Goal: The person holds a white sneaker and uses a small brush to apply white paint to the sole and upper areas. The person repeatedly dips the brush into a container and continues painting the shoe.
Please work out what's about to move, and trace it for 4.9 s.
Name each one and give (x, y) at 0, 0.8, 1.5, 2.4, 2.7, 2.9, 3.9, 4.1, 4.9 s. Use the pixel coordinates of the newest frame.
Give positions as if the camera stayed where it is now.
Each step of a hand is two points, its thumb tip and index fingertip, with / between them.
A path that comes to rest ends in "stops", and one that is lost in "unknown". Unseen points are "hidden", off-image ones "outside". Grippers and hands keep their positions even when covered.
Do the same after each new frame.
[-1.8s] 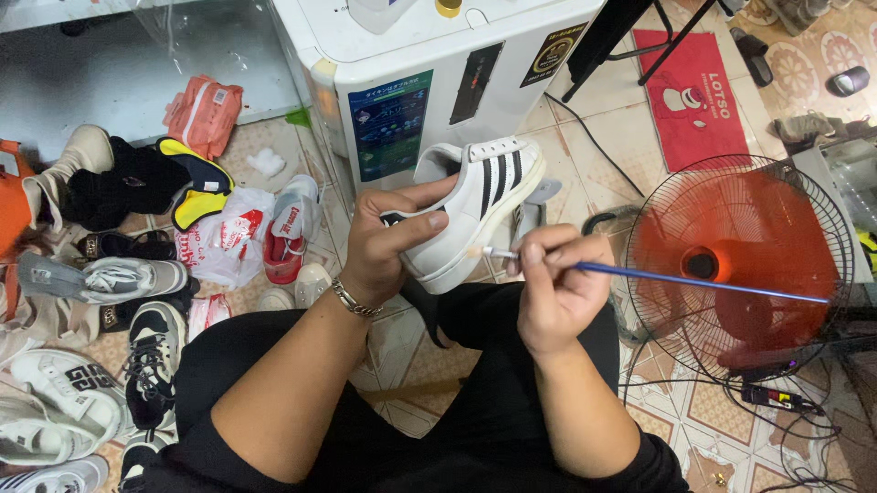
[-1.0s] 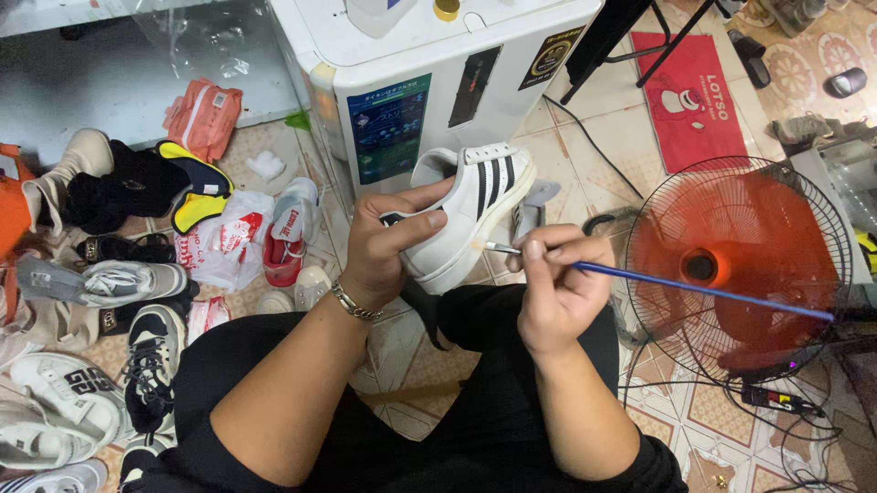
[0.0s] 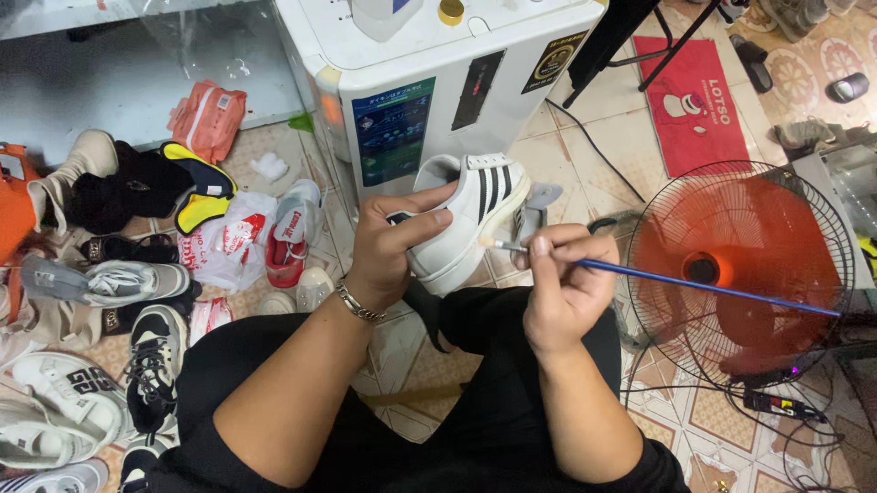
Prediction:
white sneaker with three black stripes: (469, 216) (443, 220) (435, 224) (428, 229) (428, 230) (428, 229) (431, 229) (432, 230) (446, 242)
long blue-handled paintbrush: (659, 278) (631, 269) (635, 277) (626, 287) (626, 288) (628, 289) (624, 287) (622, 288) outside
left hand: (455, 221)/(438, 232) (448, 199)/(437, 209) (439, 195)/(428, 200) (436, 197)/(424, 200) (437, 198)/(425, 200) (439, 198)/(426, 200) (441, 203)/(426, 197) (442, 205)/(428, 199) (427, 205)/(432, 202)
right hand: (541, 241)/(562, 258) (509, 245)/(533, 261) (505, 247)/(525, 265) (487, 258)/(506, 275) (484, 259)/(504, 276) (491, 255)/(507, 273) (487, 252)/(505, 270) (487, 253)/(504, 271) outside

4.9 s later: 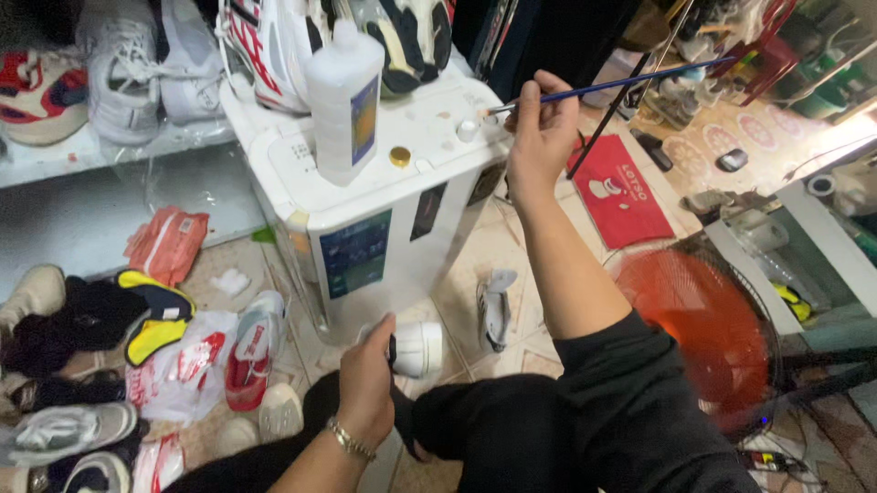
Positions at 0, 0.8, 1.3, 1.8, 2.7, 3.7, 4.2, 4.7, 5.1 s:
white sneaker with three black stripes: (414, 349) (421, 357) (431, 363) (466, 327) (451, 326) (451, 332) stops
long blue-handled paintbrush: (607, 85) (583, 81) (643, 206) (635, 384) (601, 394) (604, 395) (609, 409) (606, 400) (614, 406)
left hand: (393, 317)/(397, 312) (395, 328)/(410, 330) (408, 350)/(409, 354) (448, 337)/(458, 309) (425, 345)/(431, 321) (428, 356)/(435, 332) (426, 357)/(434, 336) (430, 359)/(437, 338) (432, 362)/(439, 340)
right hand: (534, 86)/(540, 76) (513, 94)/(515, 90) (596, 189)/(611, 179) (582, 355)/(596, 363) (507, 363)/(528, 379) (499, 366)/(520, 383) (498, 374)/(520, 392) (499, 367)/(519, 384) (506, 359)/(522, 379)

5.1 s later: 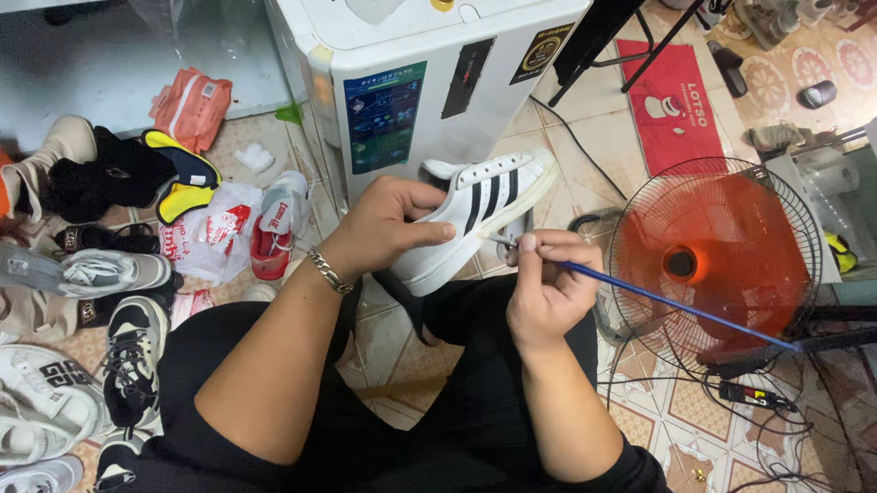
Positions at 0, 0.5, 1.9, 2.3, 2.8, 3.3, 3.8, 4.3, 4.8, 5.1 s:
long blue-handled paintbrush: (639, 292) (634, 295) (629, 288) (629, 293) (643, 290) (637, 306) (639, 307) (630, 319) (636, 317) (639, 308)
right hand: (531, 236)/(545, 257) (519, 245)/(536, 266) (514, 245)/(529, 267) (514, 243)/(529, 265) (538, 230)/(545, 253) (524, 237)/(538, 262) (541, 228)/(549, 255) (524, 235)/(532, 263) (532, 236)/(541, 264) (535, 234)/(543, 260)

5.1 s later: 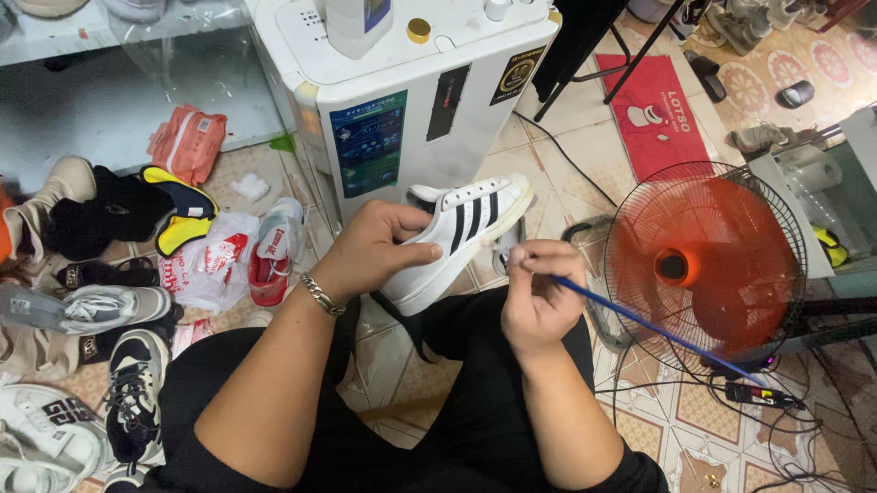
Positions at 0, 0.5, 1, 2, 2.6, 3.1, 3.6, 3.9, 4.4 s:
white sneaker with three black stripes: (459, 234) (456, 219) (453, 226) (450, 221) (456, 226) (456, 213) stops
long blue-handled paintbrush: (623, 312) (681, 265) outside outside (639, 151) (613, 236) (634, 252) (632, 242) (632, 250)
left hand: (435, 254)/(446, 236) (443, 228)/(446, 209) (443, 229)/(454, 225) (441, 223)/(451, 224) (446, 230)/(448, 225) (434, 227)/(436, 210) stops
right hand: (520, 247)/(529, 272) (606, 210)/(637, 214) outside outside (606, 125)/(605, 140) (539, 225)/(558, 223) (518, 224)/(538, 235) (519, 224)/(538, 233) (517, 233)/(538, 245)

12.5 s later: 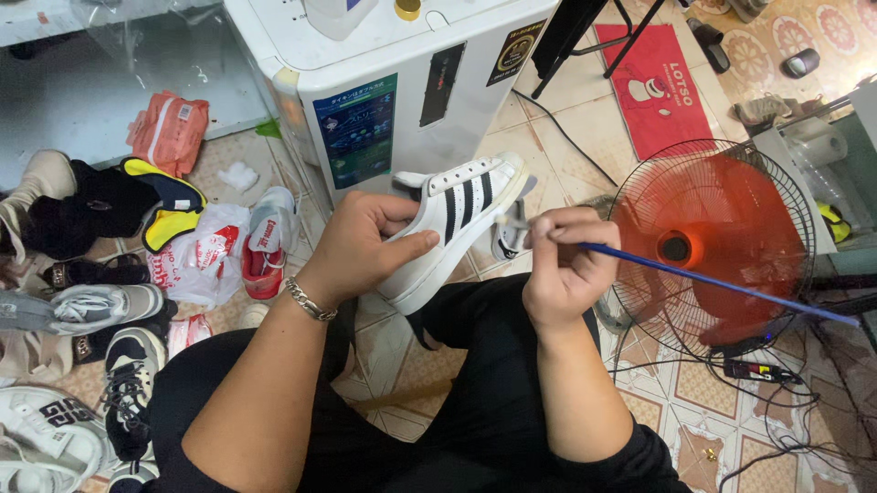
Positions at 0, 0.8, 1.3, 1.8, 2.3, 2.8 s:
long blue-handled paintbrush: (674, 270) (675, 271) (679, 272) (702, 170) outside outside
left hand: (429, 233)/(434, 214) (426, 234)/(431, 216) (426, 235)/(430, 218) (441, 221)/(448, 200) (433, 215)/(446, 190) (431, 210)/(444, 191)
right hand: (540, 215)/(553, 240) (544, 211)/(556, 238) (547, 213)/(561, 238) (646, 125)/(664, 142) outside outside

